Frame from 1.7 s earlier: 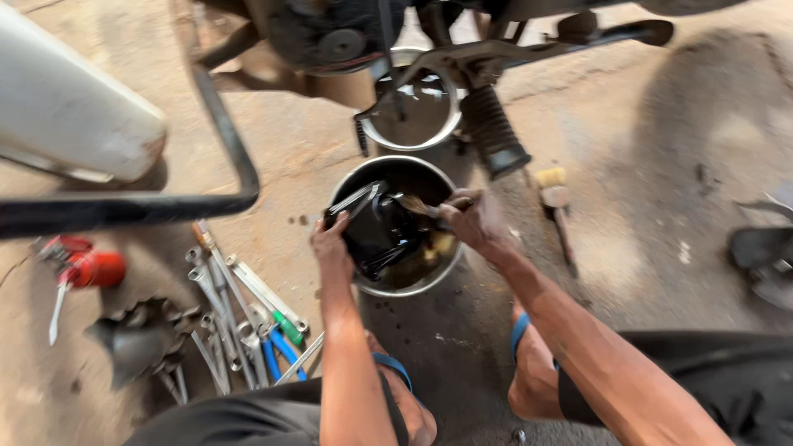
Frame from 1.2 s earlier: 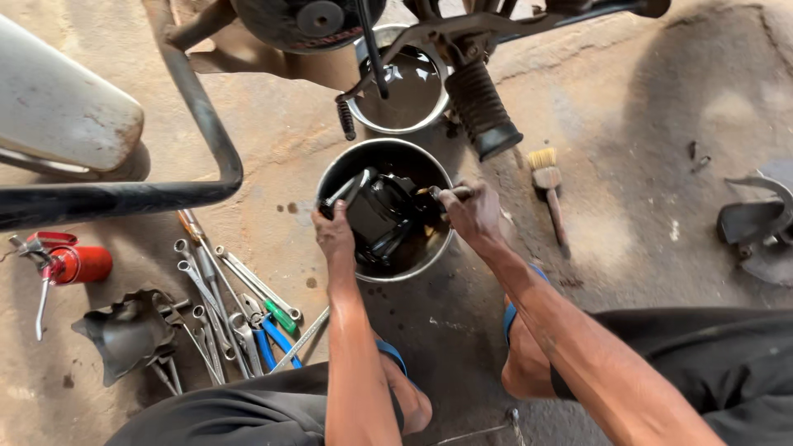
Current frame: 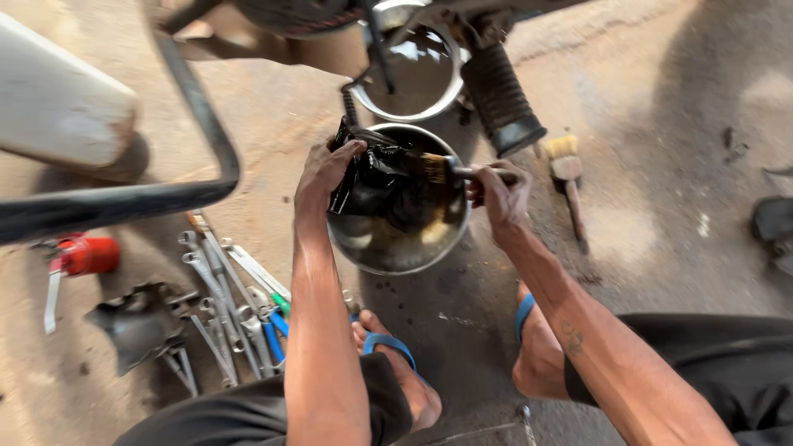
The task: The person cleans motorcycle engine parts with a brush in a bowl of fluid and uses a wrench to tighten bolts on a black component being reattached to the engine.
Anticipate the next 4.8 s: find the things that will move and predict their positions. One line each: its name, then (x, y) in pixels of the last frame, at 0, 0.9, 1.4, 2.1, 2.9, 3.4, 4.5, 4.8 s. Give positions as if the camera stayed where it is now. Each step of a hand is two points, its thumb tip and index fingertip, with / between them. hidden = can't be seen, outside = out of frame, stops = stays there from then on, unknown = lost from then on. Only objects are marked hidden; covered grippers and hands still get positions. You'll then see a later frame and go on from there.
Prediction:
glossy black engine cover: (375, 180) (377, 188) (377, 194) (372, 193) (344, 181) (360, 180) (362, 179) (355, 169)
oily wet cleaning brush: (456, 172) (407, 162) (418, 143) (413, 163) (329, 205) (396, 211) (387, 183) (373, 228)
left hand: (366, 141)/(358, 144) (362, 200)/(365, 182) (359, 209)/(348, 205) (338, 205)/(333, 194) (294, 187)/(324, 178) (309, 177)/(326, 171) (339, 174)/(340, 181) (337, 176)/(323, 185)
right hand: (480, 167)/(475, 171) (401, 162)/(398, 165) (425, 134)/(427, 138) (431, 154)/(428, 161) (331, 210)/(338, 216) (398, 215)/(394, 214) (383, 181)/(382, 190) (375, 203)/(374, 215)

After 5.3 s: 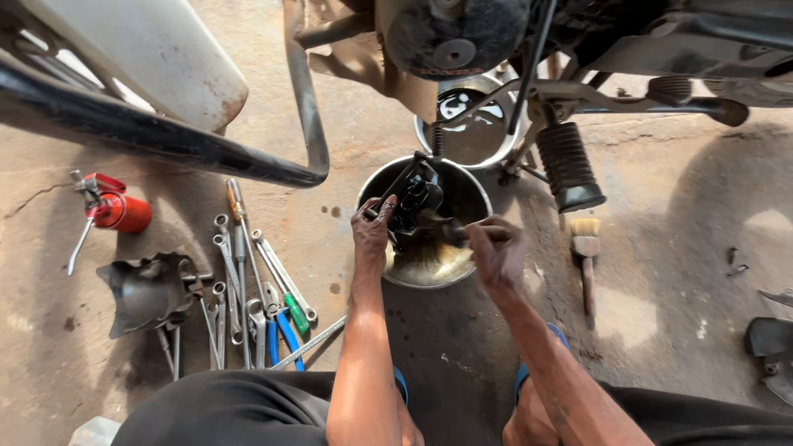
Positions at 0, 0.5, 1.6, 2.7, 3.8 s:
glossy black engine cover: (411, 198) (408, 201) (401, 201) (428, 211) (427, 210)
oily wet cleaning brush: (458, 232) (457, 217) (426, 236) (439, 187) (475, 216)
left hand: (395, 197)/(380, 197) (393, 197)/(376, 194) (387, 202)/(388, 188) (415, 205)/(406, 204) (410, 210)/(395, 204)
right hand: (472, 224)/(468, 235) (466, 213)/(466, 219) (422, 244)/(426, 246) (481, 183)/(478, 185) (498, 203)/(494, 212)

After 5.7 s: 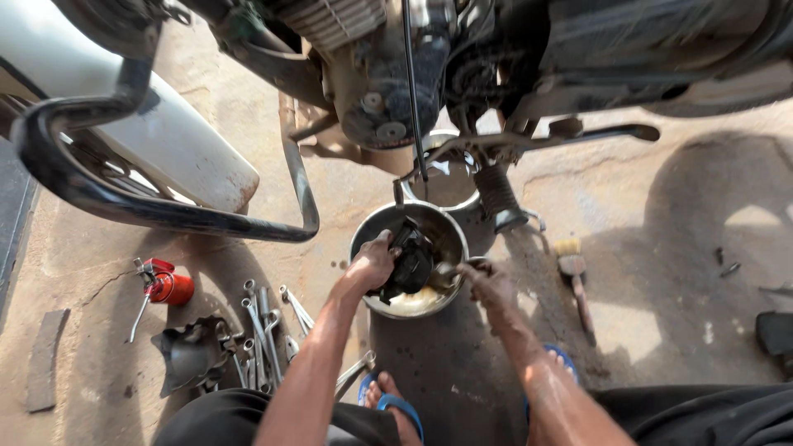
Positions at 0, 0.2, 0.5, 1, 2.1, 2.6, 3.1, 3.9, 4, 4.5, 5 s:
glossy black engine cover: (408, 260) (404, 272) (408, 298) (427, 229) (447, 220) (445, 190) (437, 174) (428, 215) (423, 214) (430, 224) (422, 222)
oily wet cleaning brush: (451, 270) (400, 279) stops
thin black rubber hose: (411, 93) (411, 93) (411, 93) (413, 46) (424, 82) (424, 82) (424, 82) (465, 48) (456, 50) (449, 108) (442, 100)
left hand: (397, 249)/(389, 238) (384, 266)/(399, 242) (406, 265)/(394, 240) (405, 198)/(416, 188) (441, 183)/(423, 166) (437, 161)/(420, 132) (419, 154)/(413, 123) (419, 183)/(412, 169) (419, 184)/(411, 171) (420, 197)/(427, 189) (414, 186)/(422, 200)
right hand: (466, 270)/(464, 272) (445, 290)/(449, 296) (475, 292)/(476, 298) (404, 114)/(430, 108) outside unknown

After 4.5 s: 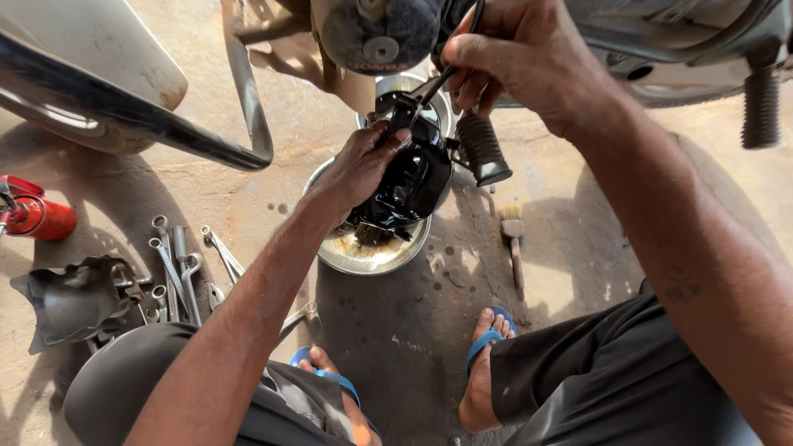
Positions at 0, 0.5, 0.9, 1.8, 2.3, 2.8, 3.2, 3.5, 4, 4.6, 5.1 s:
glossy black engine cover: (406, 173) (404, 168) (407, 173) (396, 174) (401, 167) (389, 164) (388, 164) (374, 156) (378, 128) (397, 140) (397, 131)
thin black rubber hose: (463, 43) (456, 33) (451, 33) (468, 20) (456, 17) (454, 5) outside outside outside outside outside
left hand: (402, 142)/(405, 136) (403, 128)/(404, 146) (409, 132)/(408, 143) (395, 133)/(396, 136) (394, 127)/(397, 135) (382, 120)/(381, 141) (393, 121)/(393, 130) (369, 109)/(372, 120) (325, 75)/(354, 92) (344, 78)/(372, 90) (346, 64)/(370, 82)
right hand: (455, 45)/(452, 55) (439, 39)/(435, 51) (435, 41)/(431, 54) (455, 38)/(450, 53) (438, 48)/(433, 61) (427, 39)/(423, 53) (445, 44)/(440, 59) (461, 39)/(455, 59) (456, 47)/(451, 70) (446, 49)/(438, 65) (448, 20)/(439, 38)

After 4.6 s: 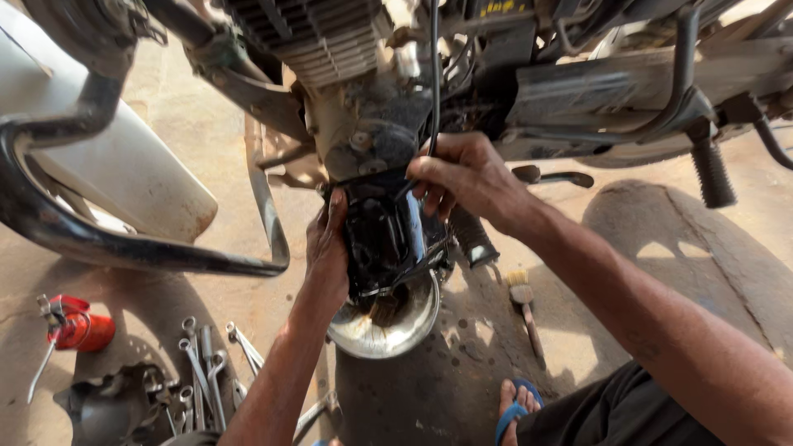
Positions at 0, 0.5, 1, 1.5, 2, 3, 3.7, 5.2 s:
glossy black engine cover: (389, 233) (388, 225) (397, 220) (386, 224) (386, 223) (375, 222) (360, 199) (417, 225)
thin black rubber hose: (435, 105) (435, 129) (382, 193) (409, 160) (433, 130) (479, 90) (445, 103) (486, 87)
left hand: (337, 191)/(363, 193) (337, 180)/(361, 186) (357, 180)/(372, 177) (345, 183)/(366, 179) (335, 178)/(355, 179) (317, 181)/(344, 194) (279, 168)/(317, 179) (436, 309)/(451, 278)
right hand: (417, 163)/(413, 174) (412, 147)/(408, 159) (419, 146)/(408, 156) (403, 158)/(399, 170) (412, 156)/(408, 166) (452, 132)/(442, 140) (445, 149)/(436, 162) (486, 144)/(483, 154)

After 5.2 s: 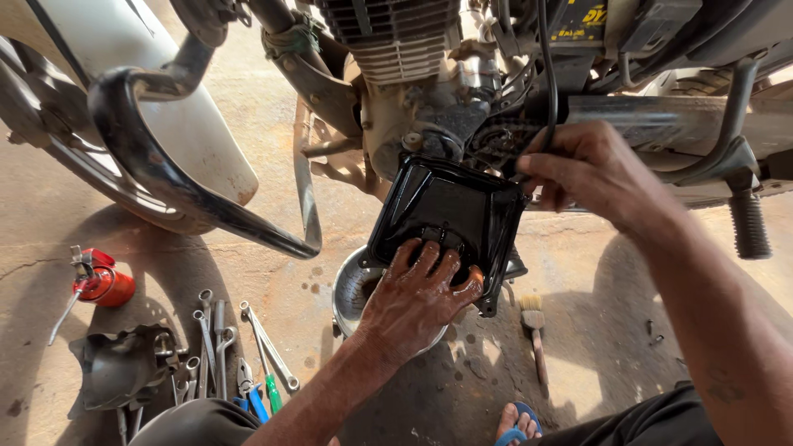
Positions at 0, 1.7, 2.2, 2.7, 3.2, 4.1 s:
glossy black engine cover: (446, 227) (445, 196) (444, 197) (439, 212) (433, 277) (389, 288)
thin black rubber hose: (551, 99) (475, 138) stops
left hand: (453, 310)/(472, 282) (442, 262)/(475, 236) (447, 262)/(477, 237) (443, 265)/(467, 254) (430, 327)/(454, 318) (390, 268)/(390, 261)
right hand: (529, 158)/(524, 168) outside unknown

